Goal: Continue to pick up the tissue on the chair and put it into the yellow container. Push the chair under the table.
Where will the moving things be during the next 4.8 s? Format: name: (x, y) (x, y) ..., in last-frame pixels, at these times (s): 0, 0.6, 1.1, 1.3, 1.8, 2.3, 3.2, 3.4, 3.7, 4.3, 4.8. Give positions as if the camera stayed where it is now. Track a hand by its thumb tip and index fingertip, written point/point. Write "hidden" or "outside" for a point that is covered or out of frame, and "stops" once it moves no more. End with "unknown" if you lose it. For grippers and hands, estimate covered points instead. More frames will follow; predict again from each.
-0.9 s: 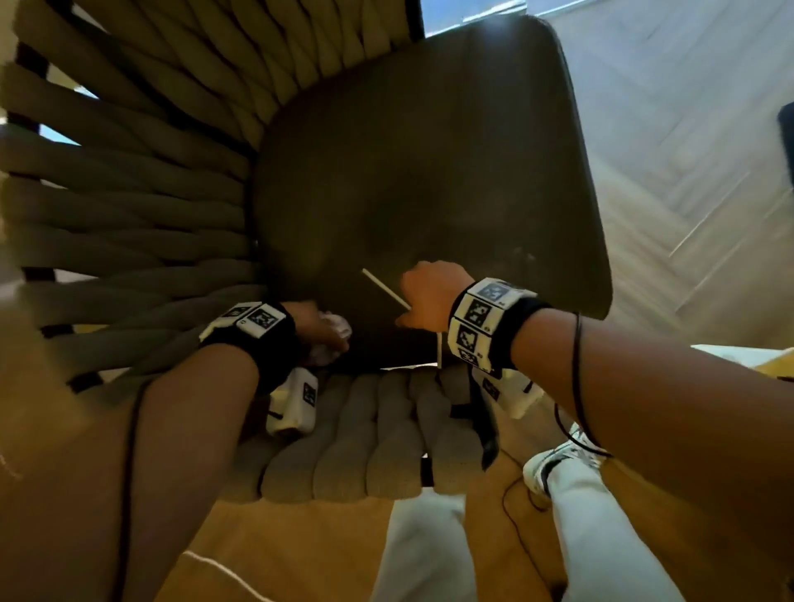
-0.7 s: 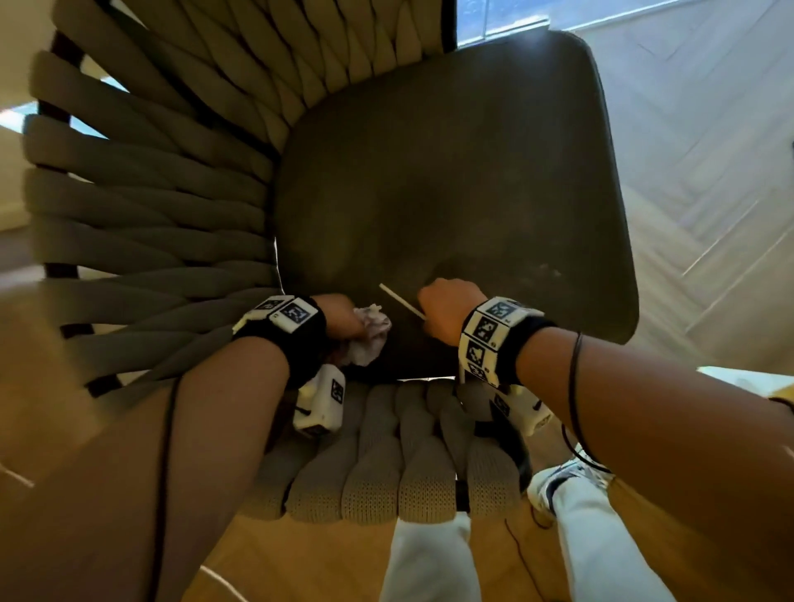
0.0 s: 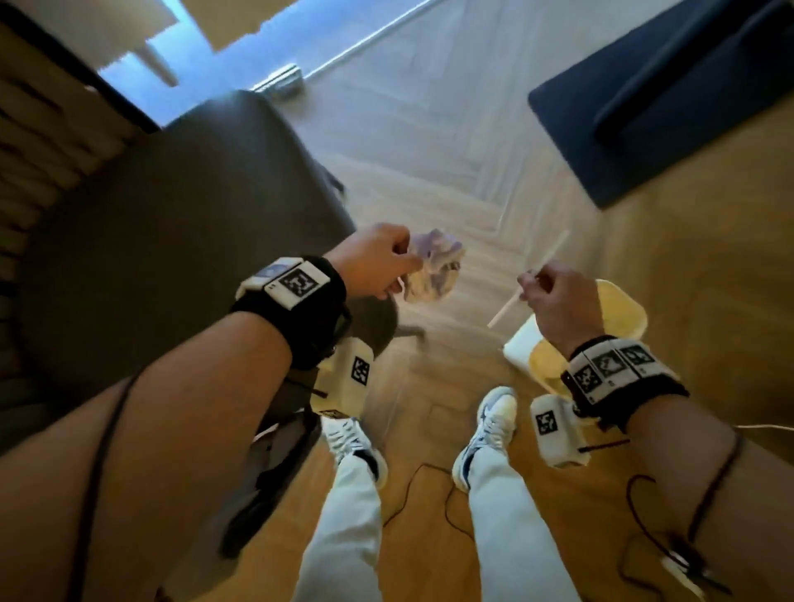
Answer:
crumpled tissue: (432, 264) (606, 335) (606, 335) (606, 335) hidden hidden hidden hidden hidden hidden hidden
thin white stick: (528, 279) (614, 283) (614, 283) (614, 283) (614, 283) (614, 283) (614, 283) (614, 283) (614, 283) (614, 283) hidden
woven-back chair: (136, 267) (136, 267) (136, 267) (136, 267) (136, 267) (136, 267) (132, 321) (147, 320) (186, 302) (333, 211) (452, 162)
left hand: (418, 260)/(411, 267) (588, 363)/(572, 361) (463, 380)/(457, 386) (328, 445)/(331, 448) outside outside outside outside outside outside/(18, 246) (169, 209)/(219, 171)
right hand: (517, 275)/(521, 292) (622, 361)/(625, 341) (523, 363)/(516, 360) (388, 398)/(384, 389) outside outside outside outside outside outside/(26, 307) (165, 219)/(235, 216)

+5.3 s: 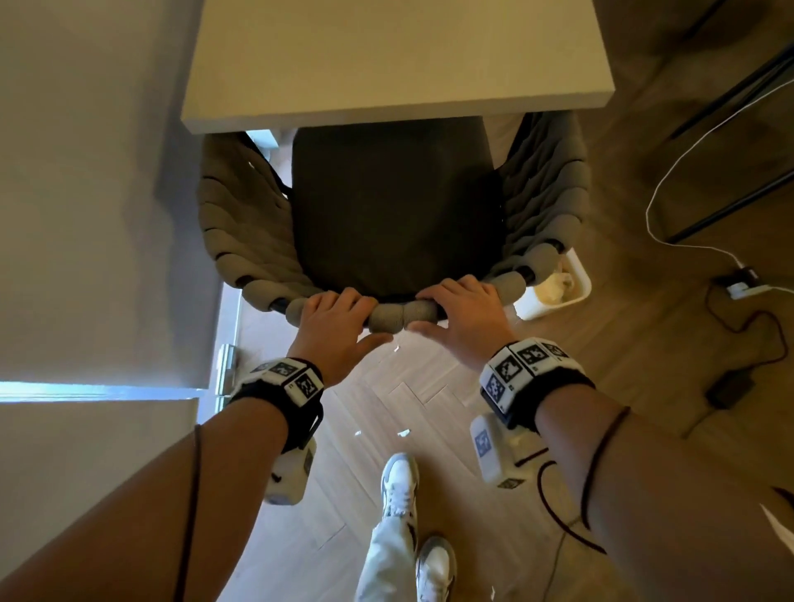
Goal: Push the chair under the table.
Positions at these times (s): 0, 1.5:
woven-back chair: (397, 230) (399, 197)
left hand: (389, 335)/(374, 312) (373, 261)/(367, 232)
right hand: (409, 323)/(419, 298) (397, 247)/(407, 229)

